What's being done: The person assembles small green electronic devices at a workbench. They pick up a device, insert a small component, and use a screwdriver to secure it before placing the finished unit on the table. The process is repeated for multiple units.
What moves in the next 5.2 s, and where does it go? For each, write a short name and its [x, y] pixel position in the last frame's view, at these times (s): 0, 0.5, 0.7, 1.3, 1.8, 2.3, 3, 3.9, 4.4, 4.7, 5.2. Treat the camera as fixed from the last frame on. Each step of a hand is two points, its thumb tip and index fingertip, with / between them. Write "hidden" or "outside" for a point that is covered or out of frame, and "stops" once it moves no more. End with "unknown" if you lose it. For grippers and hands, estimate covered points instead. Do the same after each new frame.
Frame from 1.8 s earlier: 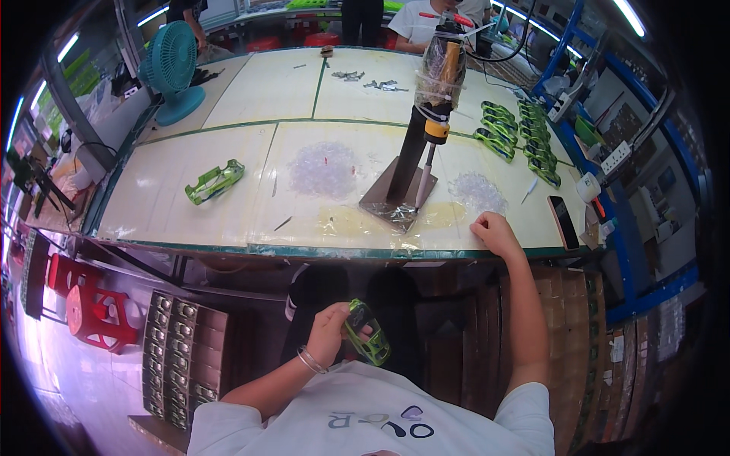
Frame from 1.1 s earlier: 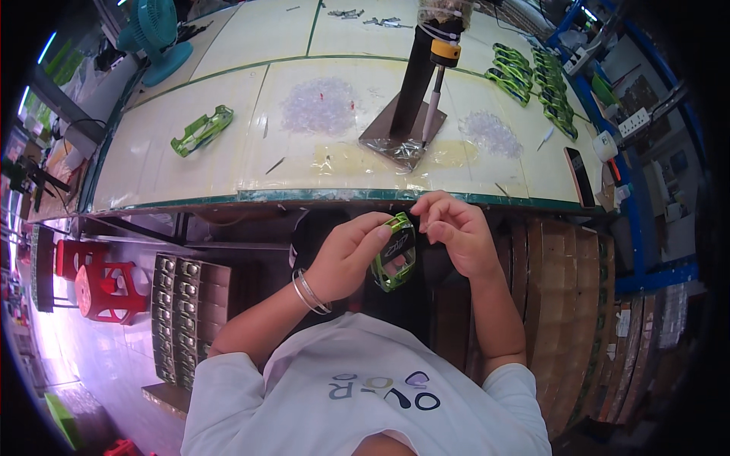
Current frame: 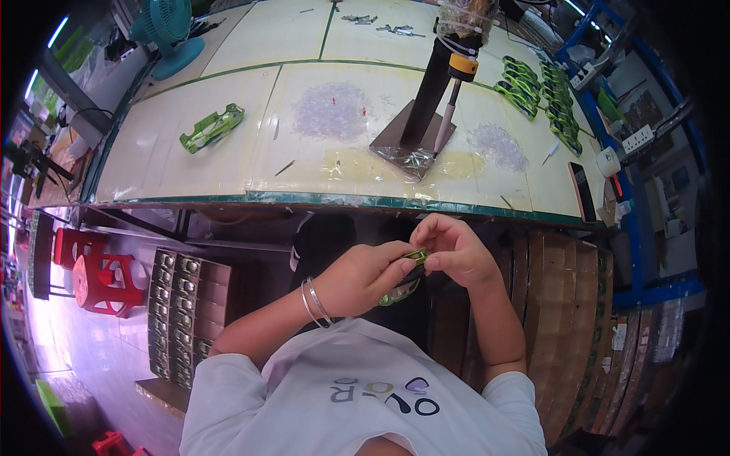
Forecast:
green toy car shell: [403, 277] [398, 236] [398, 241] [427, 254] [446, 198] [451, 197] [458, 194] [464, 189] [467, 185] [469, 184] [436, 224]
left hand: [409, 265]/[415, 259] [383, 223]/[401, 218] [387, 244]/[386, 208] [419, 282]/[413, 214] [437, 208]/[429, 157] [442, 200]/[434, 156] [452, 193]/[431, 159] [444, 257]/[414, 158] [445, 260]/[418, 156] [451, 253]/[421, 154] [414, 267]/[399, 193]
right hand: [428, 262]/[420, 235] [380, 270]/[395, 231] [384, 272]/[393, 240] [452, 235]/[420, 218] [475, 171]/[430, 163] [486, 170]/[435, 160] [484, 177]/[447, 170] [476, 165]/[446, 170] [480, 163]/[452, 172] [480, 161]/[452, 170] [457, 202]/[417, 204]

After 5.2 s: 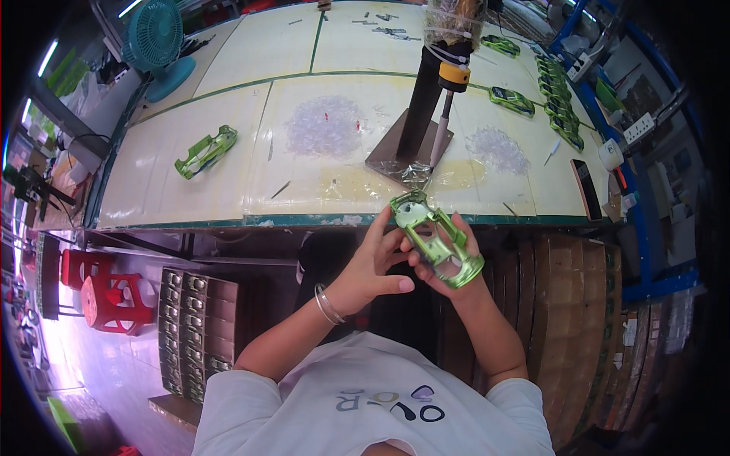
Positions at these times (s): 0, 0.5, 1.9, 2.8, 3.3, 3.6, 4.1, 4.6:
green toy car shell: [436, 238] [410, 283] [507, 103] [516, 67] stops
green toy car shell: [205, 152] [205, 152] [205, 152] [205, 152] [205, 152] [211, 143] [368, 268] [417, 286]
left hand: [414, 287]/[397, 210] [400, 295]/[404, 240] [323, 279]/[324, 278] [322, 310]/[311, 299] [261, 209]/[248, 195] [220, 163]/[199, 145] [331, 260]/[333, 244] [288, 150]/[286, 150]
right hand: [456, 215]/[415, 220] [403, 312]/[431, 254] [523, 125]/[517, 105] [641, 187]/[656, 150] unknown

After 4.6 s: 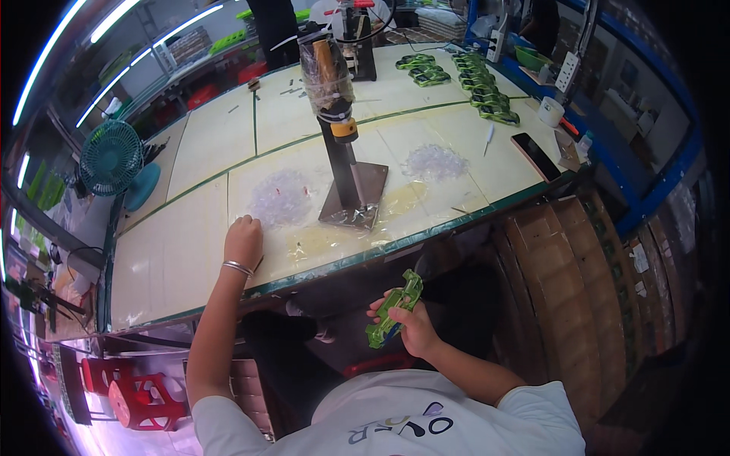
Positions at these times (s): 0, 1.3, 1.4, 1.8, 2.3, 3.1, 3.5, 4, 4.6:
green toy car shell: [395, 309] [397, 323] [397, 321] [384, 301] [384, 306] [384, 309] [373, 329] [368, 341] [367, 323]
small clear plastic part: hidden [261, 265] [278, 279] [369, 309] hidden hidden hidden hidden hidden
left hand: [257, 229]/[256, 230] [263, 275]/[264, 266] [276, 285]/[276, 272] [365, 326]/[363, 302] [369, 328]/[372, 307] [380, 325]/[372, 298] [344, 312]/[357, 308] [342, 323]/[355, 322] [354, 315]/[365, 303]
right hand: [392, 312]/[387, 295] [390, 325]/[387, 310] [389, 326]/[386, 309] [379, 330]/[384, 284] [383, 329]/[386, 288] [376, 334]/[388, 301] [422, 212]/[424, 206] [429, 189]/[432, 190] [405, 265]/[405, 265]

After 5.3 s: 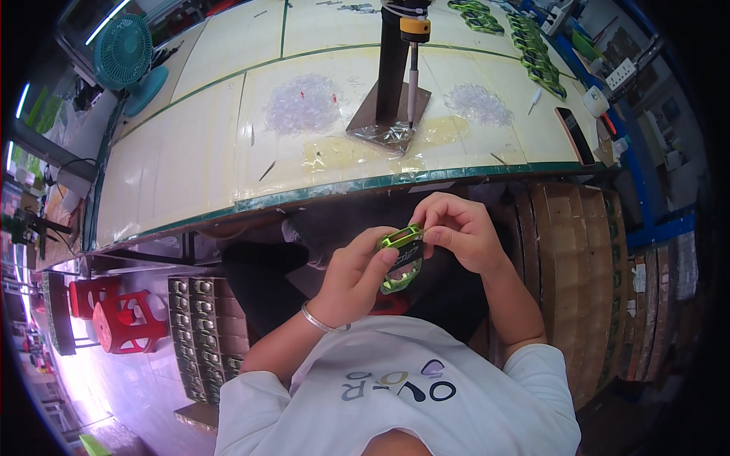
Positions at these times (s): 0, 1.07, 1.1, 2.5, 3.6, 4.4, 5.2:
green toy car shell: [400, 258] [392, 231] [394, 231] [429, 161] [446, 156] [446, 149] [451, 147]
left hand: [394, 253]/[400, 235] [388, 233]/[389, 212] [392, 233]/[390, 210] [416, 166]/[407, 127] [434, 157]/[409, 131] [438, 212]/[389, 134] [447, 219]/[394, 132]
right hand: [427, 236]/[429, 234] [389, 263]/[403, 212] [383, 268]/[397, 219] [448, 132]/[410, 129] [470, 130]/[426, 133] [449, 121]/[414, 138] [456, 119]/[420, 133]

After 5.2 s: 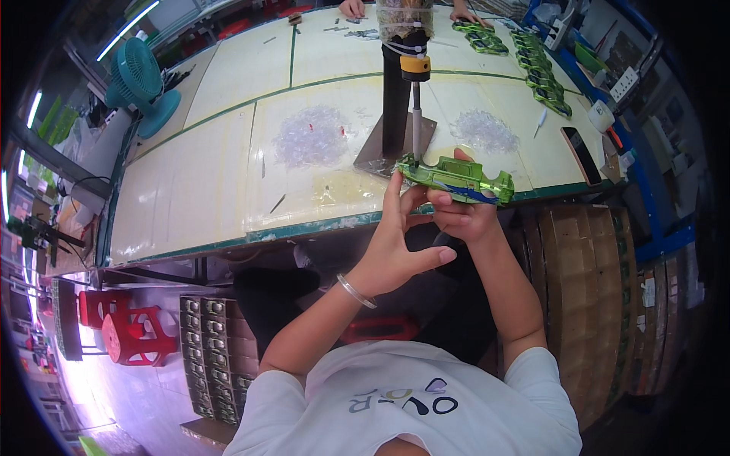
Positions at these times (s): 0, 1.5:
green toy car shell: [455, 181] [489, 77]
left hand: [450, 254]/[399, 167] [272, 202]/[262, 194]
right hand: [460, 151]/[424, 168] [491, 87]/[494, 73]

